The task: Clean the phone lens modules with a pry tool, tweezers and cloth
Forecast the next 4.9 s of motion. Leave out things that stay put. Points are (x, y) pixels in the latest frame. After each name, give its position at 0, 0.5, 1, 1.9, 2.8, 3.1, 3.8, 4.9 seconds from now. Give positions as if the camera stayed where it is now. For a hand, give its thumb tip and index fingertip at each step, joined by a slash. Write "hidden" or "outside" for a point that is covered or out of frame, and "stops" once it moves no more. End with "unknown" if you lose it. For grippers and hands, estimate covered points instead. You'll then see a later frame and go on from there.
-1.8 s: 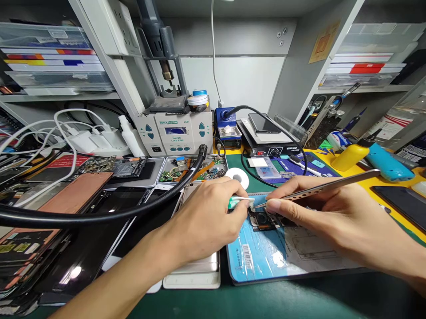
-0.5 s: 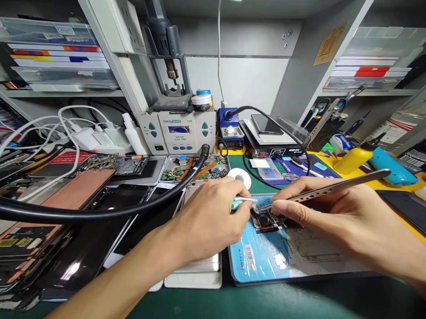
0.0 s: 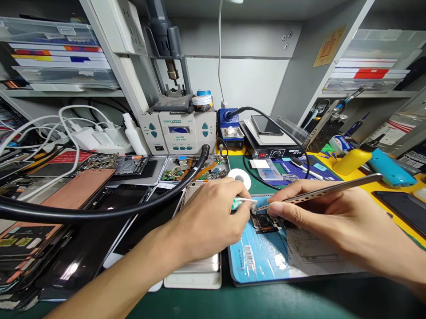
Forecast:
perforated metal tweezers: (318, 193) (322, 190) (319, 192) (319, 193) (319, 193) (319, 192) (317, 194) (345, 170)
white and green cleaning cloth: (242, 203) (241, 203) (242, 202) (241, 203) (241, 203) (242, 203) (241, 203) (267, 214)
left hand: (249, 202)/(250, 210) (249, 201)/(251, 210) (248, 202)/(250, 210) (250, 201)/(250, 212) (249, 202)/(250, 211) (250, 202)/(249, 211) (249, 201)/(249, 211) (271, 212)/(278, 220)
right hand: (273, 214)/(270, 212) (276, 208)/(274, 212) (273, 212)/(272, 212) (270, 212)/(268, 211) (271, 210)/(269, 210) (273, 207)/(272, 212) (271, 212)/(269, 212) (304, 189)/(333, 210)

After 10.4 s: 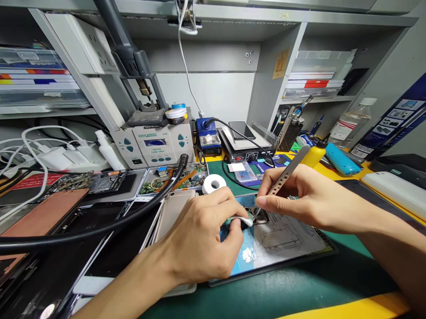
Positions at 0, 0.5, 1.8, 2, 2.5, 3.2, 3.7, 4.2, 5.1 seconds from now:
perforated metal tweezers: (280, 182) (282, 183) (283, 184) (283, 184) (282, 183) (295, 157) (290, 156) (281, 166) (267, 184)
white and green cleaning cloth: (238, 221) (238, 221) (238, 221) (238, 221) (238, 221) (227, 191) (213, 194) (214, 191) (213, 199)
left hand: (236, 218)/(248, 222) (237, 220)/(249, 222) (236, 219)/(248, 223) (237, 219)/(248, 223) (237, 219)/(248, 224) (231, 190)/(232, 195) (220, 187)/(220, 204) (216, 185)/(216, 199) (219, 194)/(218, 209)
right hand: (253, 208)/(265, 208) (255, 209)/(268, 209) (253, 210)/(266, 210) (253, 211)/(268, 211) (254, 208)/(266, 210) (258, 168)/(278, 186) (262, 163)/(270, 173) (256, 181)/(259, 186) (245, 206)/(255, 210)

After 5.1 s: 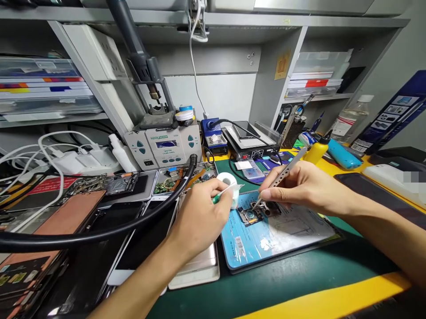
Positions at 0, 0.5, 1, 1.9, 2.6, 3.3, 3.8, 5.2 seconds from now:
white and green cleaning cloth: (228, 195) (229, 197) (233, 207) (236, 215) (247, 219) (248, 218) (248, 219) (248, 208)
left hand: (234, 190)/(233, 204) (236, 190)/(232, 205) (242, 201)/(237, 217) (236, 214)/(243, 217) (235, 219)/(245, 228) (238, 219)/(247, 226) (237, 219)/(247, 226) (237, 210)/(251, 212)
right hand: (261, 199)/(269, 203) (259, 202)/(279, 210) unknown

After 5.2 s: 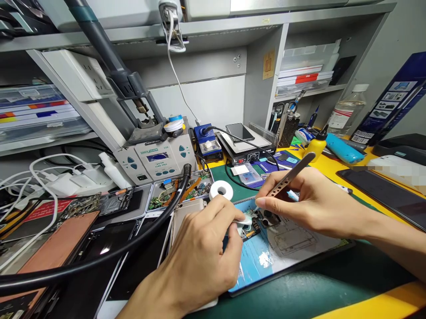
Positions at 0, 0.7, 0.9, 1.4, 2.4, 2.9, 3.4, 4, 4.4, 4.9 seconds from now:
perforated metal tweezers: (283, 184) (281, 185) (281, 185) (280, 185) (282, 183) (282, 185) (284, 179) (277, 174) (281, 171) (271, 181)
white and green cleaning cloth: (242, 221) (243, 227) (245, 228) (245, 228) (245, 228) (243, 227) (245, 227) (241, 229) (241, 225) (225, 210)
left hand: (231, 224)/(246, 225) (232, 229)/(258, 222) (234, 230)/(259, 225) (233, 230)/(258, 225) (233, 231)/(258, 223) (235, 237)/(254, 220) (238, 241)/(252, 220) (236, 235)/(250, 222) (233, 226)/(248, 217) (218, 211)/(232, 205)
right hand: (257, 202)/(261, 207) (255, 206)/(262, 209) (256, 206)/(261, 208) (257, 203)/(261, 207) (259, 202)/(264, 207) (253, 205)/(263, 207) (256, 195)/(267, 208) (250, 186)/(267, 194) (252, 177)/(272, 192) (250, 183)/(269, 200)

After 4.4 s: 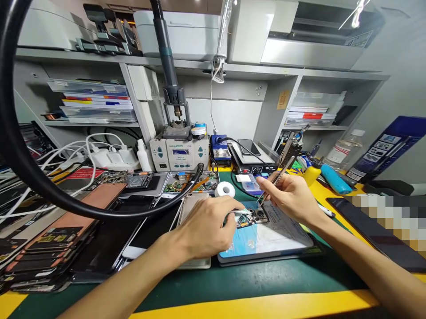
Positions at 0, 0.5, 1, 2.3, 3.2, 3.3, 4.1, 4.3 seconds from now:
perforated metal tweezers: (276, 181) (268, 186) (268, 188) (267, 188) (265, 189) (264, 189) (266, 189) (269, 187)
white and green cleaning cloth: (238, 214) (229, 201) (228, 202) (224, 217) (226, 227) (226, 227) (226, 225) (227, 224)
left hand: (233, 213)/(245, 210) (223, 199)/(234, 199) (223, 202)/(233, 202) (228, 215)/(231, 223) (237, 223)/(227, 225) (237, 223)/(227, 225) (242, 222)/(235, 209) (243, 223)/(235, 214)
right hand: (254, 180)/(267, 196) (252, 184)/(264, 202) (250, 184)/(263, 206) (250, 183)/(266, 207) (248, 186)/(254, 203) (249, 185)/(254, 203) (249, 184)/(254, 203) (251, 182)/(266, 208)

